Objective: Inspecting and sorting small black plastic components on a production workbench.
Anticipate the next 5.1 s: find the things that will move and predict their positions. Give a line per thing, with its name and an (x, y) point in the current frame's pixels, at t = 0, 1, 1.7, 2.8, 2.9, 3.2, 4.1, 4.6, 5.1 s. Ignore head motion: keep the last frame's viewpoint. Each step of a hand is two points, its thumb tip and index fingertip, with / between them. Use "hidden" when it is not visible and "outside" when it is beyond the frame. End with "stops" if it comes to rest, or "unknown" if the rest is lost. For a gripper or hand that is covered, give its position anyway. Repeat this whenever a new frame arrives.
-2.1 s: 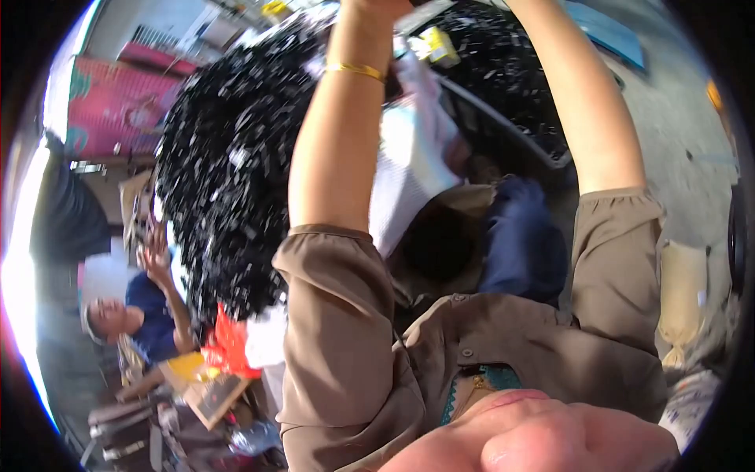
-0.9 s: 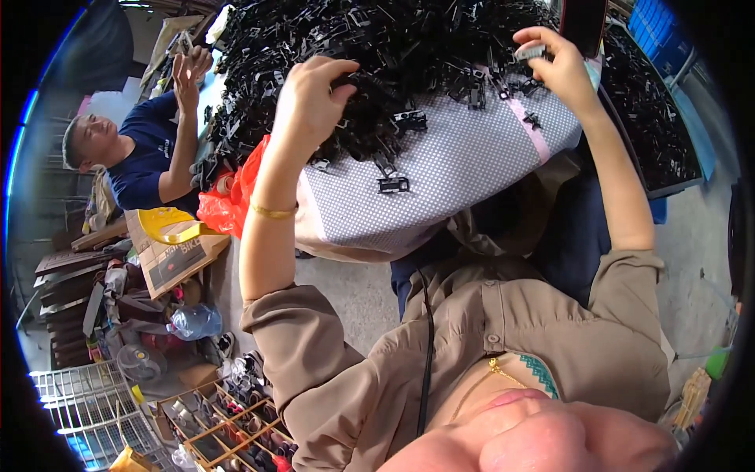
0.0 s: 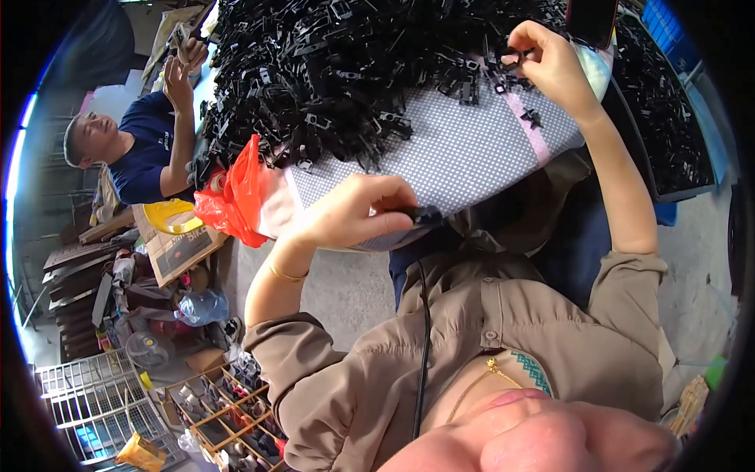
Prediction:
black plastic clip body: (422, 216) (425, 83) (451, 104) (451, 91) (449, 87) (438, 85) (456, 108) (467, 115) (526, 192)
left hand: (399, 227)/(407, 206) (429, 98)/(436, 74) (450, 116)/(449, 76) (436, 100)/(437, 77) (428, 91)/(430, 71) (410, 82)/(420, 68) (441, 105)/(448, 89) (464, 125)/(456, 80) (379, 115)/(380, 106)
right hand: (508, 54)/(509, 46) (500, 95)/(500, 83) (486, 107)/(489, 102) (477, 97)/(504, 95) (481, 92)/(501, 87) (472, 101)/(474, 69) (483, 124)/(469, 112) (483, 131)/(471, 107) (535, 194)/(526, 176)

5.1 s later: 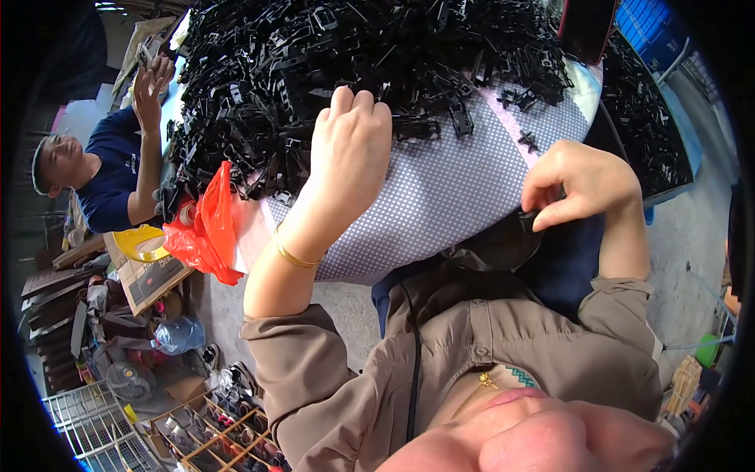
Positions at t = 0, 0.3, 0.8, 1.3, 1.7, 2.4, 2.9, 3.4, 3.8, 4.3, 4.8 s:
black plastic clip body: (413, 129) (413, 129) (438, 122) (454, 147) (461, 131) (459, 125) (460, 130) (475, 149) (455, 139) (459, 138) (464, 133)
small black plastic insert: hidden hidden (481, 125) (497, 135) (495, 133) (480, 125) hidden hidden hidden hidden hidden
left hand: (371, 136)/(373, 126) (368, 136)/(374, 122) (458, 141)/(446, 115) (454, 152)/(458, 139) (441, 124)/(450, 117) (435, 124)/(445, 109) (453, 137)/(445, 108) (451, 134)/(463, 124) (436, 127)/(454, 120) (439, 128)/(455, 118) (462, 147)/(453, 107)
right hand: (540, 222)/(530, 203) (464, 134)/(462, 103) (483, 131)/(484, 116) (493, 137)/(496, 121) (497, 136)/(491, 124) (488, 131)/(497, 131) (479, 139)/(498, 138) (496, 71)/(485, 61) (483, 151)/(474, 139) (488, 151)/(475, 138) (481, 153)/(471, 119)

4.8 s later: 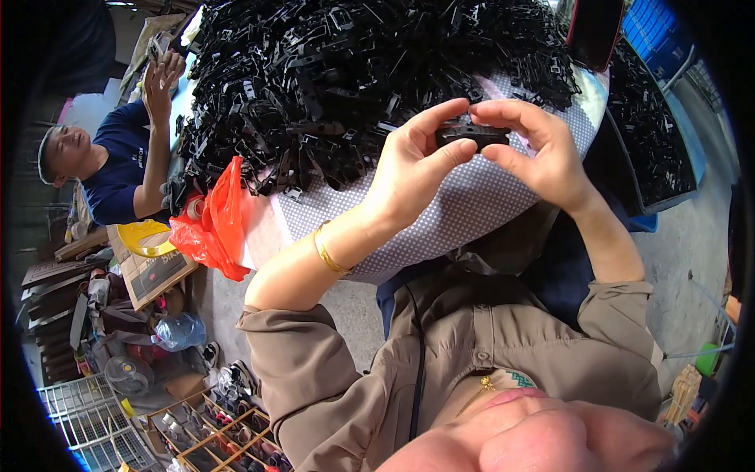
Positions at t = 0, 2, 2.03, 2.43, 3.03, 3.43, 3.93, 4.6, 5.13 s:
black plastic clip body: hidden (465, 132) (462, 133) (469, 126) (469, 129) (488, 156) (474, 139) (475, 145) (484, 143)
black plastic clip lever: hidden hidden hidden hidden hidden hidden (485, 115) (479, 136) hidden
left hand: (470, 148)/(461, 110) (452, 151)/(451, 114) (455, 153)/(454, 115) (449, 130)/(457, 108) (457, 134)/(458, 109) (470, 149)/(479, 135) (449, 126)/(469, 121) (471, 144)/(470, 115) (479, 156)/(476, 104)
right hand: (488, 154)/(478, 121) (492, 134)/(504, 140) (491, 136)/(505, 142) (496, 136)/(511, 141) (492, 135)/(508, 131) (433, 66)/(403, 54) (484, 135)/(479, 98) (484, 164)/(486, 130) (507, 149)/(503, 135)

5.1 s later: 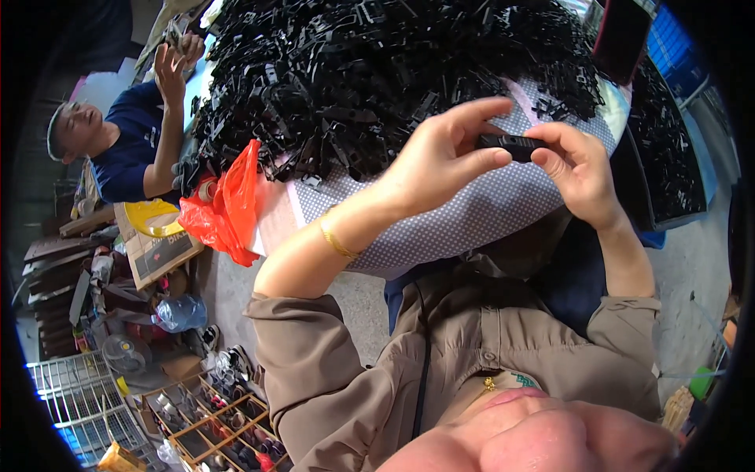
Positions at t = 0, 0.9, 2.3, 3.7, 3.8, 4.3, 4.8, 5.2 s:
black plastic clip body: hidden hidden (486, 125) (482, 103) (486, 110) (499, 128) (492, 127) (504, 145)
black plastic clip lever: hidden hidden hidden (519, 77) (510, 94) (506, 123) hidden hidden
left hand: (506, 158)/(506, 107) (377, 87)/(381, 51) (461, 118)/(471, 106) (456, 102)/(464, 85) (460, 108)/(468, 91) (471, 124)/(478, 103) (495, 140)/(483, 96) (497, 151)/(498, 102)
right hand: (533, 154)/(528, 140) (539, 82)/(541, 74) (512, 147)/(508, 118) (523, 89)/(514, 65) (528, 104)/(510, 82) (500, 129)/(506, 118) (509, 124)/(526, 101) (521, 167)/(529, 165)

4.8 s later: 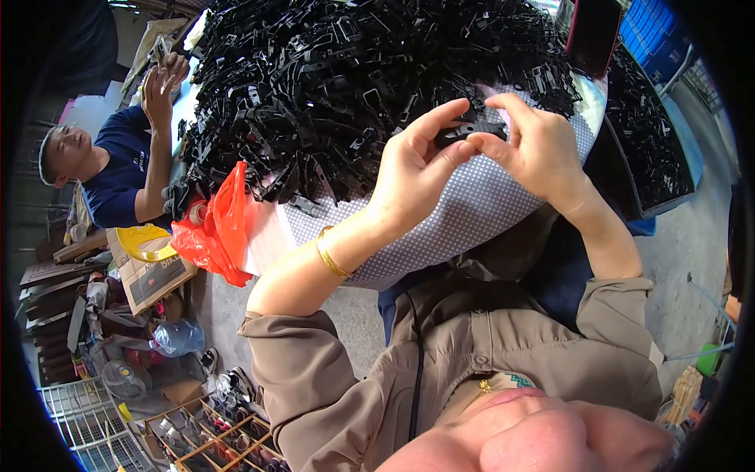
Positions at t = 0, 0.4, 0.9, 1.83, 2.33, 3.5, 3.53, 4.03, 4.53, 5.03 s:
black plastic clip body: (468, 133) (481, 150) hidden hidden hidden hidden hidden hidden hidden hidden
black plastic clip body: hidden hidden hidden (420, 109) (453, 127) (463, 138) (462, 138) (473, 143) (484, 149) (471, 140)
left hand: (471, 146)/(458, 103) (474, 156)/(472, 108) (364, 117)/(377, 102) (420, 124)/(411, 100) (439, 122)/(447, 116) (461, 147)/(458, 122) (460, 148)/(458, 123) (457, 137)/(460, 113) (470, 142)/(476, 125) (446, 128)/(464, 122)
right hand: (485, 128)/(501, 104) (500, 170)/(508, 167) (531, 96)/(531, 91) (494, 109)/(475, 83) (505, 100)/(501, 89) (490, 152)/(476, 122) (491, 151)/(478, 121) (482, 151)/(471, 127) (501, 40)/(508, 32) (490, 125)/(475, 106)

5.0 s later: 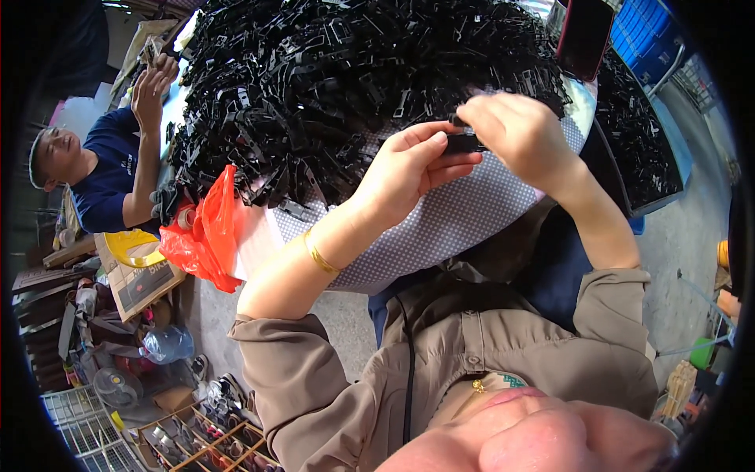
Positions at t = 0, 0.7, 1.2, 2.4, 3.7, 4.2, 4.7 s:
black plastic clip body: hidden hidden hidden hidden (459, 144) (482, 159) (481, 161)
left hand: (438, 131)/(455, 125) (441, 137)/(449, 122) (468, 161)/(458, 114) (339, 94)/(334, 71) (446, 141)/(455, 129) (465, 155)/(467, 136) (458, 150)/(470, 141)
right hand: (481, 128)/(467, 109) (488, 167)/(472, 145) (481, 168)/(469, 133) (521, 116)/(505, 100) (481, 159)/(467, 136) (463, 39)/(457, 34) (391, 4)/outside

